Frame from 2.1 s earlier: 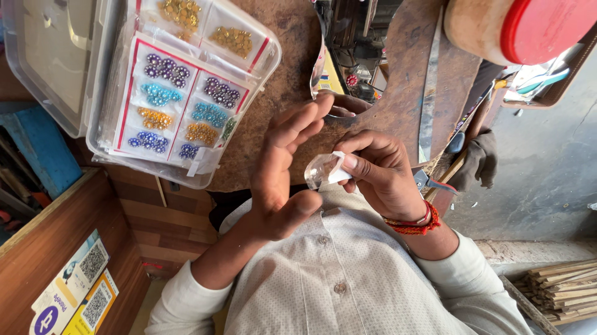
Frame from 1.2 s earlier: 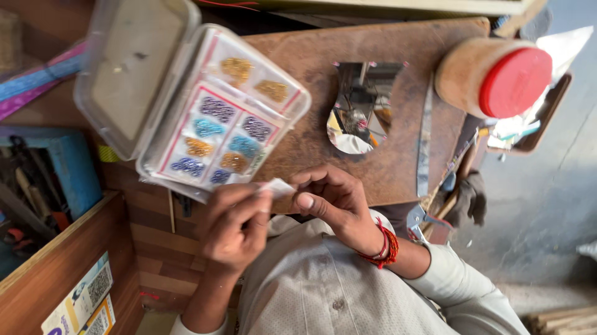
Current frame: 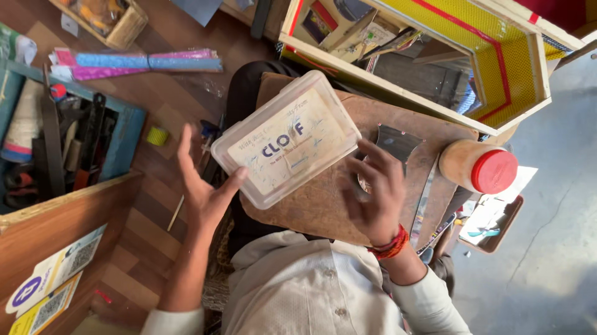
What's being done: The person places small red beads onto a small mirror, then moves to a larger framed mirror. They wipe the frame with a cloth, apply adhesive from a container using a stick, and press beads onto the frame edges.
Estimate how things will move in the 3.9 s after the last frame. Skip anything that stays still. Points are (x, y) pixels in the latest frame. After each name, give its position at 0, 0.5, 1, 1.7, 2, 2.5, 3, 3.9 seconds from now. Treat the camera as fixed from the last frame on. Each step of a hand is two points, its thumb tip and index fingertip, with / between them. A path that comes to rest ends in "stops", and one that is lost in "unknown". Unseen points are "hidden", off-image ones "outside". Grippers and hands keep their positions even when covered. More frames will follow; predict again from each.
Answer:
clear plastic bead box with hinged lid: (286, 140) (218, 189) (115, 295) (182, 265) hidden hidden hidden hidden
yellow and red wooden case with framed mirror: (410, 61) (410, 61) (410, 61) (410, 61) (410, 61) (467, 18) (459, 10) (497, 4)
left hand: (246, 169)/(208, 133) (158, 225)/(159, 204) (71, 333)/(75, 320) (215, 209)/(176, 202) (335, 81)/(336, 50) outside outside outside
right hand: (344, 175)/(359, 157) (246, 237)/(245, 209) (254, 265)/(236, 244) (410, 194)/(426, 184) (510, 202)/(538, 204) (554, 139)/(552, 128) (542, 102)/(540, 90) (583, 92)/(586, 83)

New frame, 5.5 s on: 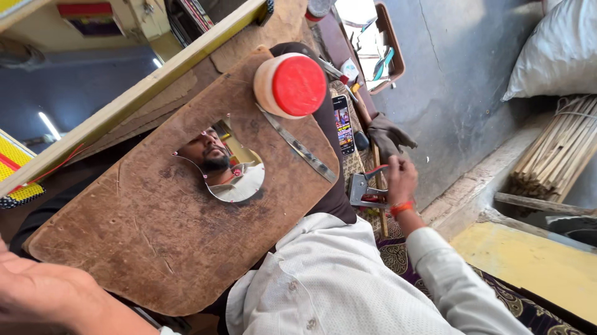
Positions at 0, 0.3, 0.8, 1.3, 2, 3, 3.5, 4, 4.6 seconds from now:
yellow and red wooden case with framed mirror: (89, 74) (89, 74) (89, 74) (89, 74) (89, 74) (89, 74) (89, 74) (89, 74) outside
dark grey cloth: (389, 136) (383, 133) (387, 124) (423, 262) (235, 193) (215, 210) (171, 223) outside outside
long wooden stick: (381, 200) (381, 200) hidden hidden (277, 185) (305, 219) (330, 208) outside outside
left hand: outside outside (379, 218)/(373, 173) (413, 270)/(421, 251) (310, 200)/(296, 176) (296, 214)/(284, 196) (259, 239)/(262, 185) outside outside
right hand: (382, 155)/(397, 148) (373, 152)/(394, 126) (410, 168)/(418, 153) (372, 144)/(369, 126) (355, 249)/(366, 189) (404, 91)/(407, 84) (297, 261)/(288, 195) outside outside

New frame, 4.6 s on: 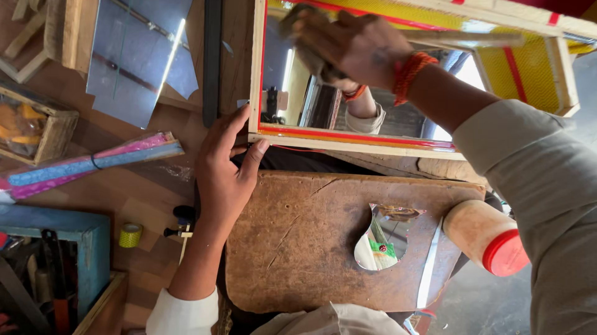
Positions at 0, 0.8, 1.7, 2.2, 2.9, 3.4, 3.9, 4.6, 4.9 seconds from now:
yellow and red wooden case with framed mirror: (396, 88) (381, 87) (352, 83) (361, 85) (376, 80) (377, 82) (384, 78) (400, 94) (405, 89)
dark grey cloth: (312, 39) (285, 40) (372, 32) (483, 118) (282, 76) (417, 120) (280, 34) (371, 82) (294, 101)
long wooden stick: (452, 39) (436, 29) (517, 89) outside (423, 68) (422, 77) (421, 87) (553, 135) (447, 106)
left hand: (265, 139)/(248, 106) (279, 131)/(264, 101) (302, 133)/(284, 106) (298, 139)/(281, 115) (292, 134)/(276, 110) (284, 133)/(268, 107) (287, 131)/(271, 104) (302, 162)/(285, 136) (299, 160)/(280, 132)
right hand: (327, 58)/(296, 35) (340, 69)/(299, 37) (404, 57)/(387, 48) (509, 120)/(500, 110) (306, 90)/(287, 74) (437, 137)/(406, 123) (316, 49)/(298, 19) (397, 96)/(379, 79) (316, 120)/(287, 107)

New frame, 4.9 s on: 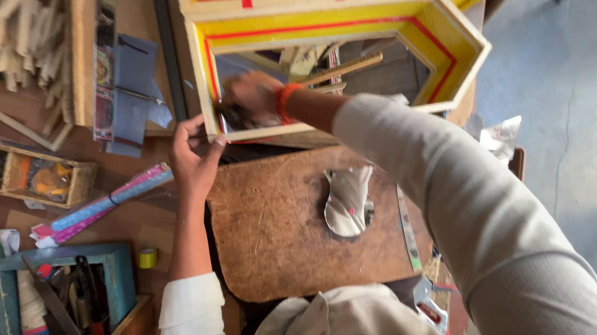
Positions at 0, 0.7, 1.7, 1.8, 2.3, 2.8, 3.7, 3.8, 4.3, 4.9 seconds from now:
yellow and red wooden case with framed mirror: (322, 74) (327, 84) (327, 104) (329, 98) (288, 145) (270, 151) (257, 165) stops
dark grey cloth: (238, 107) (551, 138) (470, 291) stops
long wooden stick: (336, 71) hidden outside stops
small vase-shaped mirror: (348, 201) (348, 201) (348, 201) (348, 201) (348, 201) (348, 201) (348, 201) (335, 204) (379, 255) (385, 259)
left hand: (225, 135)/(206, 118) (222, 108)/(210, 99) (242, 151)/(230, 129) (235, 162)/(216, 133) (234, 266)/(183, 243) (235, 261)/(181, 247) (226, 274)/(212, 239) (223, 274)/(205, 255) (374, 259)/(366, 232) (390, 257)/(380, 240)
right hand: (245, 110)/(218, 106) (549, 141)/(563, 120) (526, 110)/(517, 89) (539, 108)/(542, 80) (450, 83)/(450, 51) (450, 94)/(442, 72) (339, 242)/(331, 175) (342, 235)/(330, 177) (370, 313)/(411, 243) (370, 291)/(419, 266)

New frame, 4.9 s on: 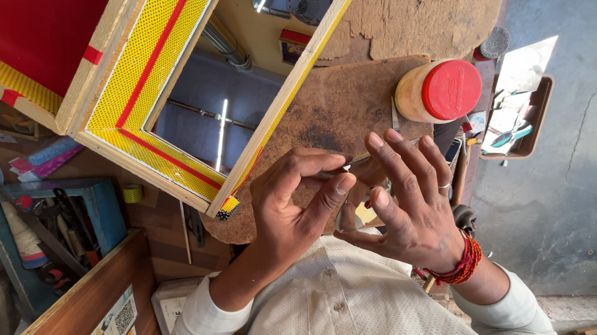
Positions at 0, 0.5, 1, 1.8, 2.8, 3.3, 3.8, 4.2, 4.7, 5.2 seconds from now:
yellow and red wooden case with framed mirror: (210, 84) (210, 84) (210, 84) (210, 84) (213, 86) (223, 78) (278, 59) (344, 58) (364, 35) outside
small vase-shaped mirror: (366, 194) (369, 191) (369, 187) (367, 191) (502, 128) stops
brown wooden lap board: (322, 144) (322, 144) (322, 144) (322, 144) (322, 144) (322, 144) (362, 169) (517, 145) outside outside
left hand: (349, 180)/(338, 159) (346, 178)/(342, 165) (343, 174)/(338, 165) (339, 181)/(333, 168) (134, 163)/(134, 147) (165, 166)/(139, 154) (216, 174)/(187, 159) (307, 195)/(254, 173) (364, 149)/(308, 140) (375, 100)/(334, 90)
right hand: (332, 224)/(376, 186) (334, 221)/(377, 191) (347, 193)/(367, 194) (339, 209)/(363, 196) (471, 153)/(518, 134) (460, 163)/(459, 154) (457, 189)/(443, 182) outside/(582, 224) outside outside

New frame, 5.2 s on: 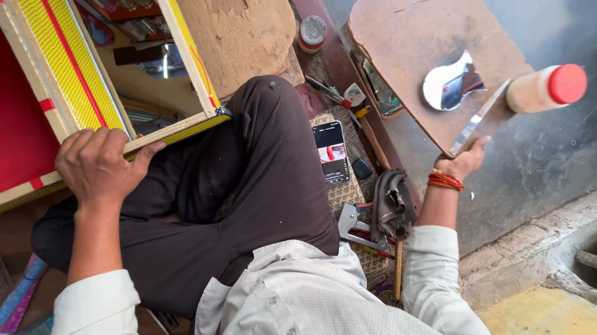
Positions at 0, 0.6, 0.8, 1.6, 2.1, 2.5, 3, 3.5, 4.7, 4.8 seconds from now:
yellow and red wooden case with framed mirror: (112, 70) (121, 52) (120, 56) (139, 81) (134, 95) (119, 77) (134, 85) stops
small vase-shaped mirror: (451, 84) (451, 84) (451, 84) (451, 84) (451, 84) (451, 84) (451, 84) (451, 84) (451, 84) (329, 49)
brown wooden lap board: (434, 61) (400, 62) (392, 60) (377, 70) (375, 61) stops
plastic adhesive jar: (536, 91) (536, 91) (536, 91) (536, 91) (536, 91) (354, 143) (305, 57) (111, 4) (214, 15) (214, 15)
red jar lid: (567, 84) (567, 84) (567, 84) (567, 84) (567, 84) (375, 134) (323, 51) outside outside outside
left hand: (162, 144)/(118, 155) (184, 135)/(150, 138) (184, 137)/(150, 140) (170, 138)/(133, 146) (160, 136)/(128, 132) (135, 140)/(110, 135) (104, 154)/(92, 149) (168, 167)/(163, 159) (214, 153)/(214, 138) (216, 154)/(215, 138)
right hand: (497, 134)/(483, 123) (450, 129)/(446, 124) (424, 127)/(424, 122) (362, 142)/(367, 155) (347, 145)/(359, 155) (383, 117)/(430, 109) (344, 72)/(372, 39) (179, 30)/outside (348, 91)/(401, 57) (346, 89)/(401, 59)

